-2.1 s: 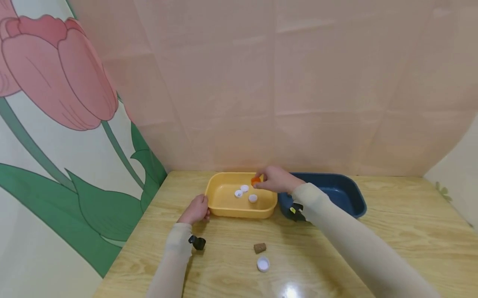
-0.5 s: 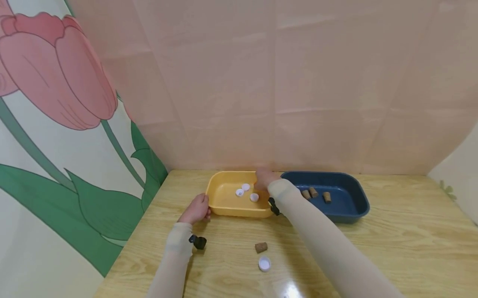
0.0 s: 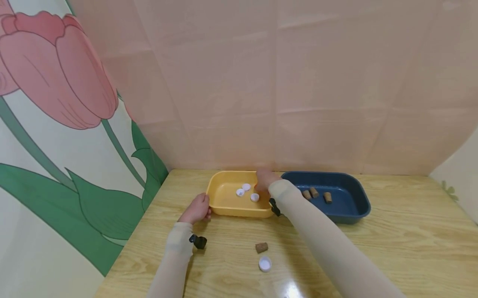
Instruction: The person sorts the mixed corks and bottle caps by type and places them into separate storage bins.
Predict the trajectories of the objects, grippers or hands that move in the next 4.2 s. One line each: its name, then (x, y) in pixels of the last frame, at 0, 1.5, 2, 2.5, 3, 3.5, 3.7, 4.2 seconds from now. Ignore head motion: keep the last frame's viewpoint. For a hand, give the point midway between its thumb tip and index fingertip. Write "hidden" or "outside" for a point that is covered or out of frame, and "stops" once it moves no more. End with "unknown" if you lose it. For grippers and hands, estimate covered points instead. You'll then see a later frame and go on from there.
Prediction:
brown cork: (261, 248) (261, 248) (261, 248) (261, 247) (261, 247) (263, 245) (267, 239) (283, 217)
right hand: (266, 186) (268, 227) (272, 245) (269, 251) (269, 251) (272, 247) (275, 242) (291, 221)

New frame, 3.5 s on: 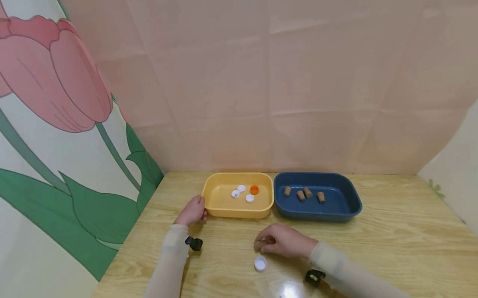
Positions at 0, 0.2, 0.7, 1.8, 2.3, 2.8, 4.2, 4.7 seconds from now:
brown cork: (258, 245) (262, 239) (277, 217) (313, 187) (319, 184) (324, 186) hidden hidden
right hand: (267, 247) (270, 241) (285, 220) (322, 191) (328, 188) (335, 190) (337, 193) (315, 190)

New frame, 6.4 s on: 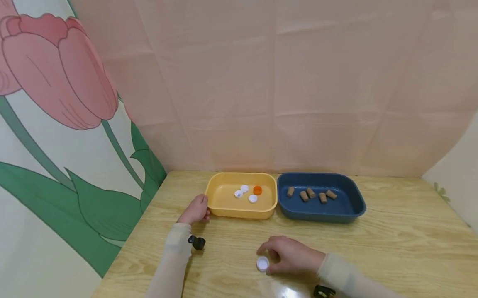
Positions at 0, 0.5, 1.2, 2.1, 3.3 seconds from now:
large white bottle cap: (263, 263) (262, 262) (262, 251) (253, 200) (238, 187)
left hand: (217, 200) (218, 200) (218, 200) (221, 191) (224, 195)
right hand: (270, 264) (269, 266) (269, 254) (261, 203) (246, 188)

